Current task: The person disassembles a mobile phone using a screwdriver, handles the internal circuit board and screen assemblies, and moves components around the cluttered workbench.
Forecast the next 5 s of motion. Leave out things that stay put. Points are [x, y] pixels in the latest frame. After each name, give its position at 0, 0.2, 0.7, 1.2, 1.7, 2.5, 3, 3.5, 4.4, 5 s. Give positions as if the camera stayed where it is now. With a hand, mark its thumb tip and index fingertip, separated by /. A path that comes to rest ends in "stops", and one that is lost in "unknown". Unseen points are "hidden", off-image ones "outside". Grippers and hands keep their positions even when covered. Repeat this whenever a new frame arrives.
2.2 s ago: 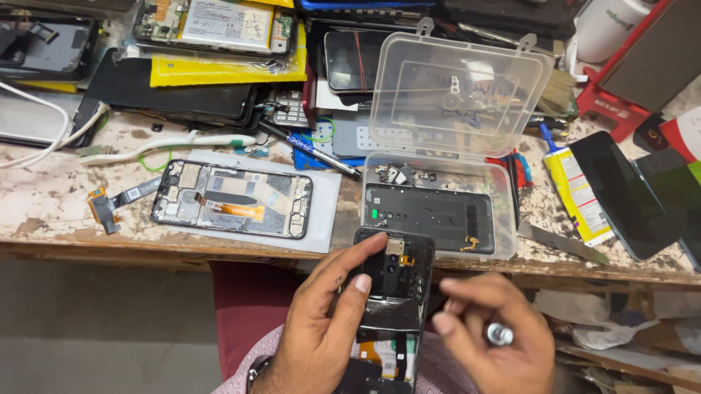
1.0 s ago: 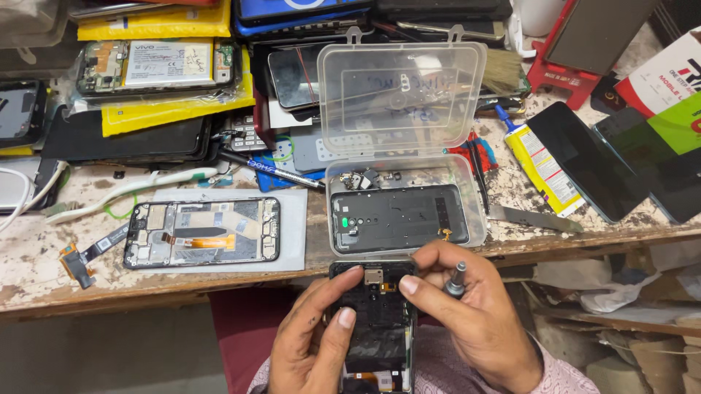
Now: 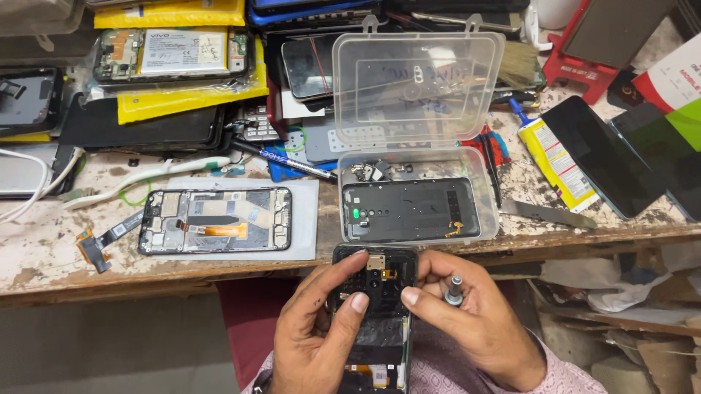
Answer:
opened smartphone with exposed circuit board: [376, 328] [378, 330] [387, 323] [378, 322] [398, 318] [401, 318] [399, 321] [400, 317] [393, 322] [392, 320]
small metal screwdriver: [455, 291] [454, 288] [471, 288] [483, 284] [495, 268] [490, 265] [490, 267] [486, 264] [482, 269] [480, 270]
black motherboard cover plate: [379, 285] [381, 286] [391, 280] [392, 278] [400, 268] [403, 267] [402, 269] [400, 267] [396, 272] [394, 271]
left hand: [364, 301]/[362, 258] [364, 302]/[362, 259] [361, 304]/[339, 233] [326, 278]/[345, 277] [335, 302]/[336, 226] [340, 300]/[360, 236] [336, 307]/[355, 243] [340, 296]/[357, 240] [337, 311]/[352, 250] [338, 306]/[349, 244]
right hand: [406, 298]/[409, 297] [409, 295]/[402, 291] [426, 286]/[414, 277] [437, 283]/[424, 259] [452, 271]/[438, 261] [449, 264]/[436, 256] [449, 270]/[439, 267] [445, 266]/[430, 257] [442, 269]/[432, 263] [442, 270]/[432, 265]

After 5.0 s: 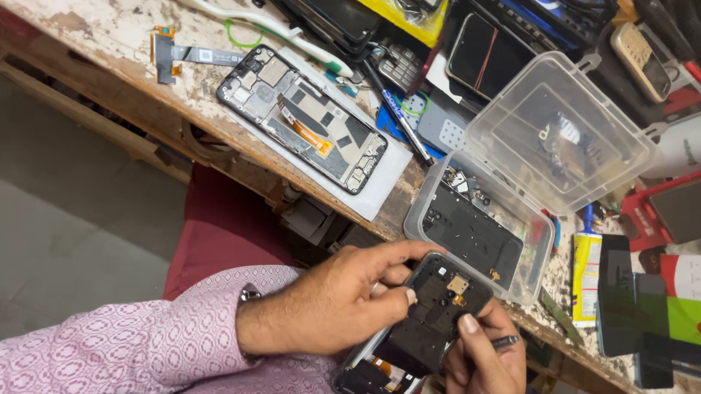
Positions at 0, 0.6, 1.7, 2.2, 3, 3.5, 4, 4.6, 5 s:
opened smartphone with exposed circuit board: [412, 335] [420, 343] [454, 350] [450, 357] [458, 362] [464, 355] [476, 353] [484, 349] [485, 354]
small metal screwdriver: [503, 343] [508, 344] [514, 351] [513, 345] [514, 341] [555, 368] [562, 352] [569, 342] [573, 352]
black motherboard cover plate: [444, 295] [444, 302] [487, 304] [484, 308] [481, 296] [477, 282] [477, 276] [480, 271] [483, 275]
left hand: [404, 299]/[442, 250] [401, 311]/[466, 271] [432, 327]/[493, 268] [431, 340]/[497, 272] [438, 352]/[485, 253] [434, 333]/[483, 234] [445, 324]/[479, 237] [448, 316]/[477, 232] [444, 316]/[479, 237]
right hand: [467, 319]/[457, 308] [472, 318]/[465, 309] [447, 323]/[527, 268] [452, 326]/[522, 265] [458, 323]/[512, 255] [482, 361]/[493, 308] [510, 313]/[502, 306] [520, 303]/[504, 292] [522, 308]/[507, 301]

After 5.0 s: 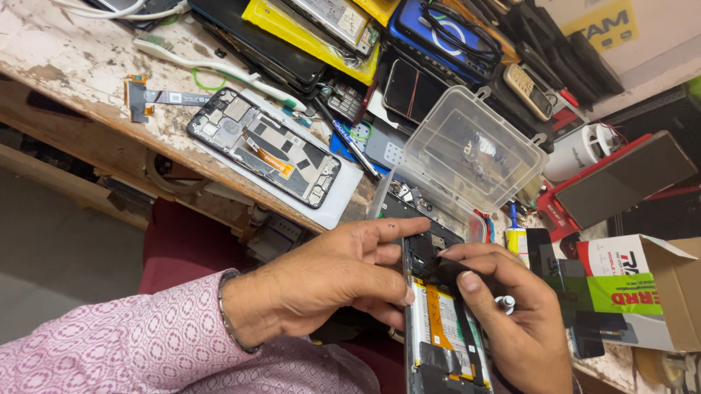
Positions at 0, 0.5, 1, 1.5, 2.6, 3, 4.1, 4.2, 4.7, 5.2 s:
opened smartphone with exposed circuit board: [440, 320] [433, 321] [418, 320] [400, 322] [374, 333] [371, 320] [365, 297] [367, 297] [370, 296] [373, 298]
small metal screwdriver: [504, 304] [505, 312] [481, 332] [475, 347] [448, 347] [420, 365] [463, 320] [455, 325] [438, 331] [440, 335]
black motherboard cover plate: [430, 255] [431, 256] [427, 259] [420, 276] [400, 322] [400, 280] [400, 246] [402, 246] [407, 249] [413, 249]
left hand: [404, 287]/[424, 227] [398, 293]/[431, 224] [393, 287]/[431, 221] [390, 291]/[432, 240] [360, 324]/[374, 308] [368, 291]/[384, 275] [344, 223]/[407, 242] [343, 222]/[410, 247] [354, 221]/[420, 247] [352, 225]/[417, 252]
right hand: [463, 277]/[452, 276] [466, 280]/[452, 276] [440, 310]/[439, 285] [419, 317]/[435, 293] [412, 326]/[429, 308] [376, 349]/[404, 309] [434, 283]/[421, 276] [426, 284]/[418, 276] [416, 285]/[418, 285] [414, 293]/[419, 290]

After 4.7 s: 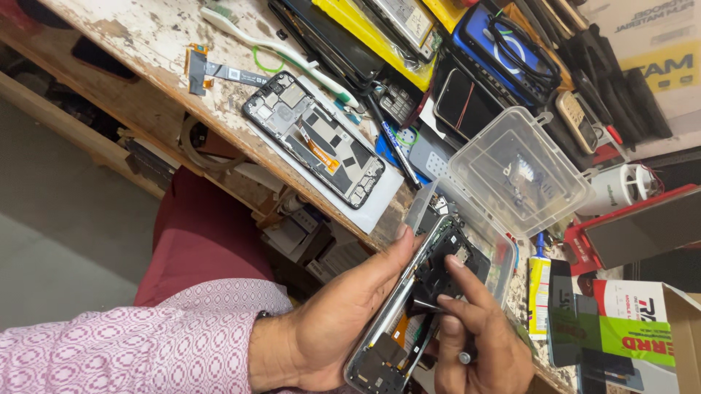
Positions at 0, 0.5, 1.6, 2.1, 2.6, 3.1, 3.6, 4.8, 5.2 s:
opened smartphone with exposed circuit board: [407, 309] [409, 310] [407, 312] [406, 307] [418, 306] [410, 319] [405, 318] [480, 333] [478, 337]
small metal screwdriver: [467, 356] [469, 361] hidden hidden hidden [439, 370] [437, 364] [617, 283] [623, 287]
black motherboard cover plate: [445, 265] [452, 267] [456, 264] [456, 259] [462, 275] [457, 278] [445, 274] [537, 259] [547, 258]
left hand: [404, 229]/[467, 267] [399, 232]/[461, 271] [402, 246]/[454, 281] [404, 244]/[437, 249] [407, 280]/[439, 260] [400, 267]/[442, 261] [394, 260]/[449, 257] [455, 216]/[543, 274] [457, 216]/[542, 273]
right hand: [449, 305]/[451, 304] [445, 312]/[453, 310] [440, 331]/[428, 290] [431, 341]/[428, 284] [407, 328]/[425, 298] [432, 323]/[434, 294] [429, 328]/[428, 292] [596, 254]/[567, 263] [612, 254]/[591, 265]

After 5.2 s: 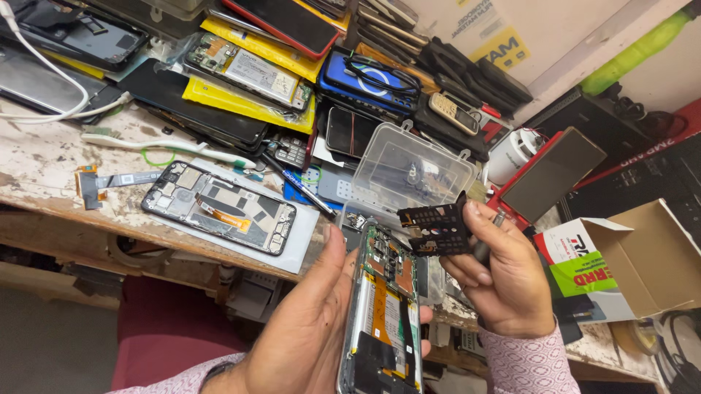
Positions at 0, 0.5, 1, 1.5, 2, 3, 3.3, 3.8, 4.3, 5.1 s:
opened smartphone with exposed circuit board: [383, 317] [383, 313] [367, 311] [358, 308] [355, 310] [352, 309] [355, 311] [333, 307] [323, 310] [318, 305]
small metal screwdriver: [493, 228] [492, 227] [455, 302] [416, 320] [395, 340] [390, 339] [443, 316] [531, 268] [500, 276] [423, 259]
black motherboard cover plate: [436, 229] [435, 229] [389, 252] [379, 246] [379, 250] [382, 252] [394, 250] [501, 239] [470, 264] [448, 260]
left hand: [330, 229]/[417, 244] [331, 227]/[418, 244] [325, 234]/[406, 234] [317, 238]/[391, 225] [319, 246]/[386, 232] [308, 251]/[377, 240] [304, 255]/[373, 244] [331, 327]/[335, 261] [308, 342]/[328, 275] [306, 331]/[328, 269]
right hand: [477, 206]/[466, 221] [476, 208]/[463, 217] [418, 271]/[414, 266] [383, 285]/[379, 267] [382, 312]/[365, 273] [378, 305]/[365, 272] [417, 270]/[414, 251] [520, 243]/[519, 237] [466, 272]/[475, 255] [401, 267]/[407, 258]

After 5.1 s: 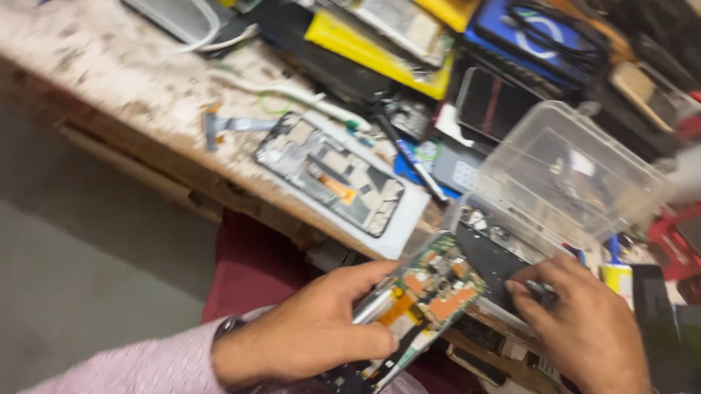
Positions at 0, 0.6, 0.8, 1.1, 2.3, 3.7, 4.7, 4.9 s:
opened smartphone with exposed circuit board: [407, 317] [394, 361] [394, 363] [393, 364] [394, 374] [410, 369] [416, 375] [418, 377]
small metal screwdriver: [541, 292] outside outside outside [430, 393] outside [483, 378] [484, 372]
black motherboard cover plate: [585, 310] [570, 299] stops
left hand: [389, 344]/[427, 277] outside/[410, 366] outside/[416, 372] outside/[412, 377] outside/[394, 390] outside/[418, 390] outside outside
right hand: [508, 291]/[518, 282] [426, 377]/[424, 349] [428, 378]/[415, 348] [424, 381]/[411, 351] [412, 374]/[413, 353] [436, 366]/[432, 352] [433, 381]/[435, 350] [434, 380]/[439, 354]

